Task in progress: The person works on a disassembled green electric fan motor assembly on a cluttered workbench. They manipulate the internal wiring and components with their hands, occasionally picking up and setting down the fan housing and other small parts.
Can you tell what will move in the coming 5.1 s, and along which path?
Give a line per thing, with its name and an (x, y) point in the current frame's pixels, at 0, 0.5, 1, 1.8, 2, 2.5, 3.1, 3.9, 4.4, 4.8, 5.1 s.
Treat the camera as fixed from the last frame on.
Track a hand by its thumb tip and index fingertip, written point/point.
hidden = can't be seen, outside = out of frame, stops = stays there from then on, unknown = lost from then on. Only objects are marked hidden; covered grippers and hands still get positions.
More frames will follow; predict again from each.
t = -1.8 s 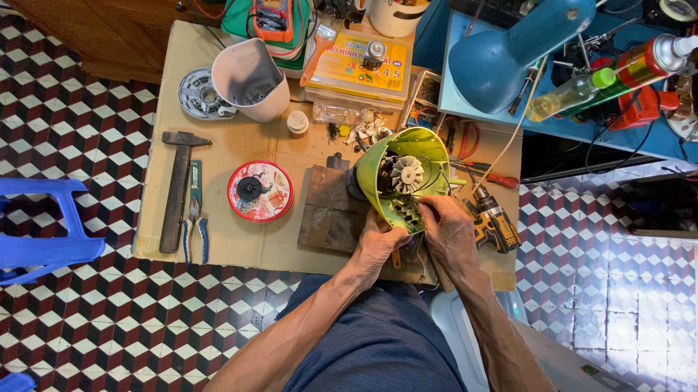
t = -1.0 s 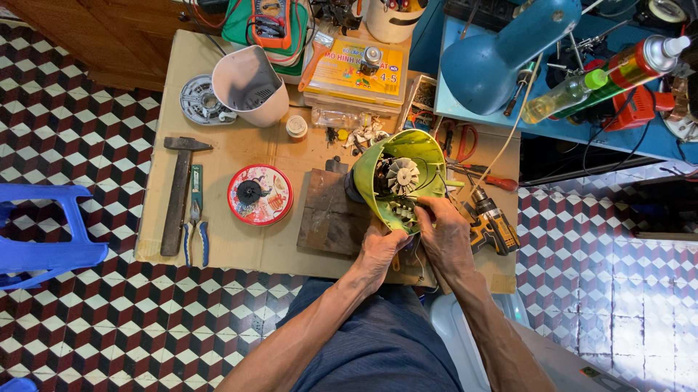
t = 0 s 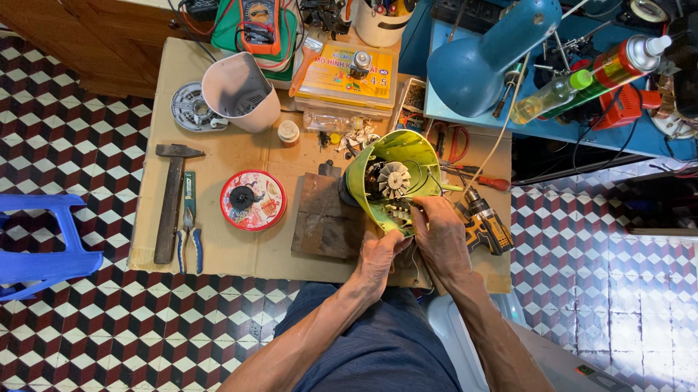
right hand: (413, 211)/(415, 200) (411, 214)/(414, 202) (412, 212)/(418, 203) (416, 218)/(421, 209) (418, 219)/(422, 206) (414, 216)/(420, 208) (413, 223)/(415, 205) (412, 225)/(415, 211) (412, 224)/(417, 211) (414, 222)/(418, 212) (416, 215)/(413, 209)

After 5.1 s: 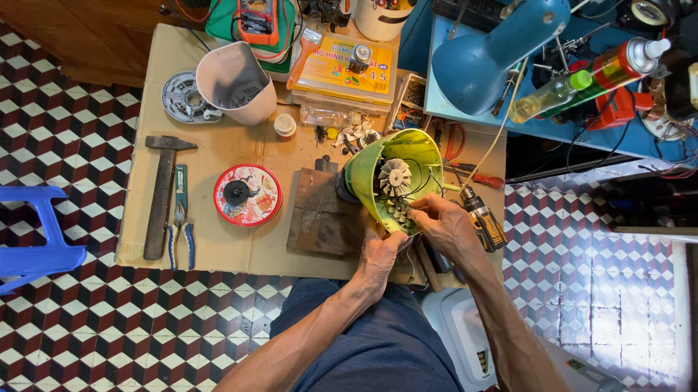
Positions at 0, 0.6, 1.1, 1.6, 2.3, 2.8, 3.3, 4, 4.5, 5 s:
green motor housing with white fan rotor: (395, 177) (389, 174) (388, 171) (388, 172) (386, 170) (384, 171) (387, 171) (386, 172) (384, 166) (385, 163)
push-button switch assembly: (398, 210) (393, 205) (393, 201) (394, 202) (389, 202) (388, 204) (389, 204) (387, 204) (385, 199) (386, 196)
left hand: (406, 233)/(394, 213) (397, 227)/(382, 201) (398, 227)/(374, 197) (395, 224)/(377, 199) (395, 221)/(395, 215) (394, 224)/(390, 220) (397, 221)/(394, 218) (397, 223)/(390, 208) (395, 219)/(394, 206) (394, 218)/(387, 202)
right hand: (415, 212)/(412, 205) (407, 209)/(401, 198) (412, 201)/(405, 188) (415, 199)/(408, 192) (402, 209)/(397, 195) (402, 210)/(395, 197) (402, 209)/(394, 196) (401, 205)/(394, 193) stops

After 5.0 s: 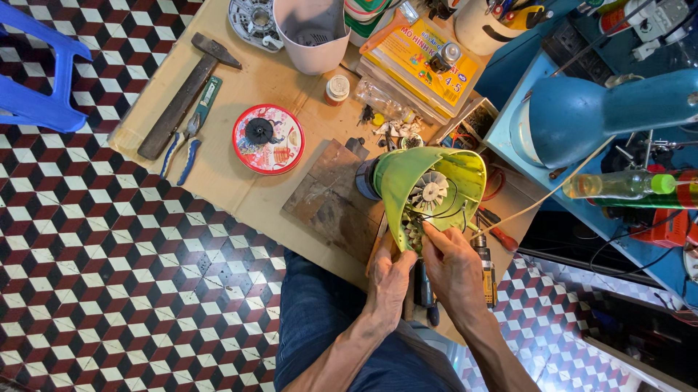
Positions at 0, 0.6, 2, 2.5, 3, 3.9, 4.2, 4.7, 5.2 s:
green motor housing with white fan rotor: (430, 192) (429, 192) (428, 189) (425, 191) (423, 191) (422, 192) (421, 192) (415, 194) (422, 187)
push-button switch assembly: (413, 226) (413, 228) (414, 227) (409, 226) (406, 227) (403, 224) (404, 223) (415, 229) (418, 192)
left hand: (412, 255)/(411, 232) (411, 252)/(410, 235) (409, 249)/(410, 222) (403, 247)/(405, 230) (399, 246)/(401, 236) (388, 228)/(381, 202) (390, 228)/(382, 203) (392, 232)/(385, 207) (405, 237)/(397, 213)
right hand: (426, 242)/(425, 221) (428, 241)/(426, 222) (422, 250)/(423, 217) (416, 249)/(418, 219) (413, 249)/(417, 220) (408, 249)/(410, 219) (407, 247)/(411, 219) (425, 226)/(463, 194) (408, 200)/(430, 167)

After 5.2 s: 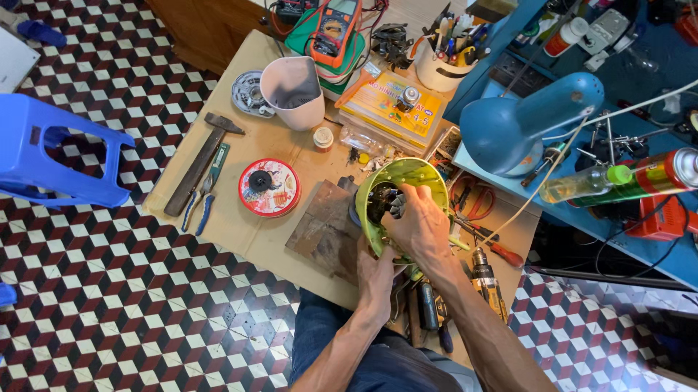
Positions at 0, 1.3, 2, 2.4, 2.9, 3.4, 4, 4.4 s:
push-button switch assembly: (395, 207) (378, 204) (451, 219) (448, 231) (434, 240) (439, 234) (446, 226) (468, 232)
left hand: (392, 248)/(385, 230) (400, 244)/(398, 232) (406, 234)/(408, 228) (413, 248)/(414, 240) (365, 199)/(372, 189) (360, 201)/(371, 186) (367, 188)/(374, 168) (365, 189)/(374, 168)
right hand: (387, 214)/(401, 185) (381, 221)/(375, 189) (480, 238)/(474, 234) (441, 234)/(460, 216) (418, 242)/(437, 231) (426, 232)/(445, 232) (435, 238)/(453, 231) (475, 235)/(479, 231)

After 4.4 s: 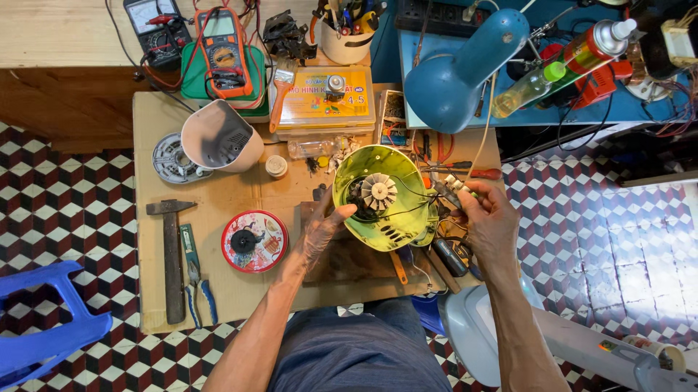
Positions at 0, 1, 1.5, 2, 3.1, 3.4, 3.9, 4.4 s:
push-button switch assembly: (455, 192) (419, 214) (419, 214) hidden (425, 210) (435, 225) (394, 230) (356, 217)
round green vented base cover: hidden (417, 206) (459, 191) (539, 181) (549, 186) (547, 181) (519, 177) (475, 197)
left hand: (350, 209)/(342, 178) (371, 202)/(362, 185) (372, 201)/(361, 186) (365, 199)/(338, 176) (463, 220)/(451, 209) (470, 221)/(465, 218) (437, 238)/(437, 245) (406, 220)/(382, 210)
right hand: (463, 193)/(463, 185) (420, 227)/(412, 229) (469, 223)/(466, 216) (561, 220)/(551, 210) (591, 229)/(575, 218) (592, 222)/(574, 211) (564, 207)/(547, 200) (507, 227)/(496, 224)

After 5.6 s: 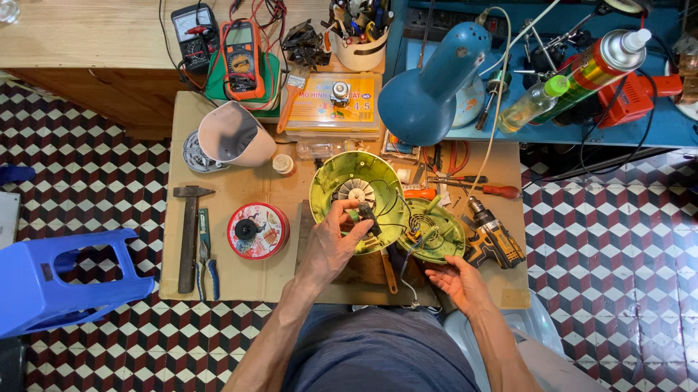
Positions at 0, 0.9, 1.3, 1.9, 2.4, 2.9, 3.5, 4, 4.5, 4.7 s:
push-button switch assembly: (363, 217) (360, 223) (363, 221) (372, 224) (365, 215) (378, 230) (357, 236) (360, 237) (362, 224) (363, 222)
round green vented base cover: (430, 231) (406, 228) (406, 228) (406, 228) (406, 228) (406, 228) (406, 228) (414, 218) (489, 170) (495, 152)
left hand: (368, 223)/(358, 206) (364, 229)/(355, 212) (358, 219)/(360, 212) (349, 214)/(368, 221) (356, 229)/(361, 202) (358, 242)/(357, 196) (354, 248)/(351, 227) (358, 251)/(354, 228) (364, 238)/(354, 218) (368, 236)/(357, 219)
right hand: (448, 257)/(439, 258) (395, 220)/(390, 212) (404, 222)/(401, 218) (392, 229)/(387, 222) (380, 230)/(380, 218) (395, 214)/(386, 219) (437, 250)/(433, 259) (420, 250)/(421, 250) (498, 215)/(502, 201) (512, 197)/(509, 189)

